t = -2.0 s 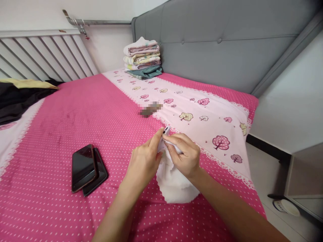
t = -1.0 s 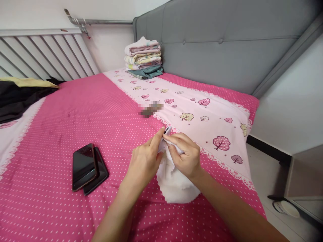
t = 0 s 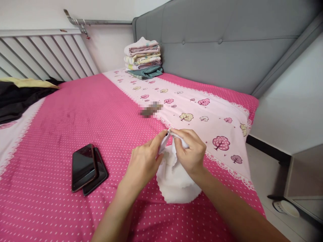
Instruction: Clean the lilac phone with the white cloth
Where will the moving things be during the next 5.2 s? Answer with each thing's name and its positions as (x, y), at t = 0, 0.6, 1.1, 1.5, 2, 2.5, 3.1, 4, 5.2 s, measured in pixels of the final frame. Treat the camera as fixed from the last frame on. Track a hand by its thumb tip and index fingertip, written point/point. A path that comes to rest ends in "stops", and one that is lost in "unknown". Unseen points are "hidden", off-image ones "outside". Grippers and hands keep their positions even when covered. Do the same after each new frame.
lilac phone: (164, 141) (160, 138) (154, 137) (155, 137) (160, 139) stops
left hand: (161, 153)/(165, 132) (157, 150)/(161, 128) (152, 150)/(153, 126) (152, 150)/(153, 126) (157, 152)/(160, 129) (156, 153)/(161, 129) (152, 152)/(158, 129) (148, 153)/(157, 129) (152, 153)/(161, 129)
right hand: (179, 136)/(170, 129) (170, 139)/(165, 129) (165, 147)/(160, 139) (167, 146)/(161, 139) (175, 136)/(169, 126) (171, 141)/(163, 130) (164, 150)/(153, 143) (162, 153)/(150, 154) (167, 148)/(156, 147)

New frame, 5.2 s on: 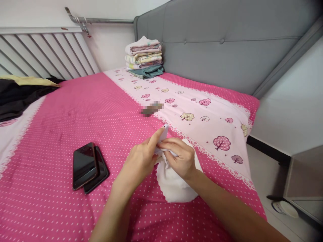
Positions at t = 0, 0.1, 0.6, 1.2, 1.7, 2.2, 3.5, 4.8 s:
left hand: (153, 152)/(163, 128) (151, 152)/(160, 128) (151, 151)/(159, 128) (152, 152)/(160, 128) (155, 153)/(164, 129) (152, 152)/(161, 128) (153, 152)/(161, 127) (148, 151)/(156, 126)
right hand: (168, 147)/(157, 146) (165, 148)/(155, 150) (162, 153)/(154, 150) (162, 147)/(161, 147) (168, 142)/(169, 144) (164, 147)/(161, 144) (165, 142)/(165, 137) (159, 152)/(151, 155)

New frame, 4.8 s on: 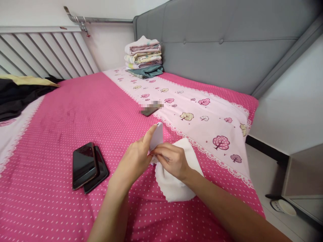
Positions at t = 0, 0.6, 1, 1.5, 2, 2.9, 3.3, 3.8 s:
left hand: (148, 151)/(156, 126) (149, 154)/(161, 127) (152, 154)/(163, 129) (152, 153)/(163, 129) (151, 152)/(161, 128) (151, 151)/(157, 126) stops
right hand: (159, 152)/(151, 155) (167, 141)/(162, 139) (167, 138)/(168, 135) (167, 139)/(165, 134) (161, 148)/(154, 150) (161, 151)/(154, 153) (167, 145)/(161, 145) (172, 137)/(166, 135)

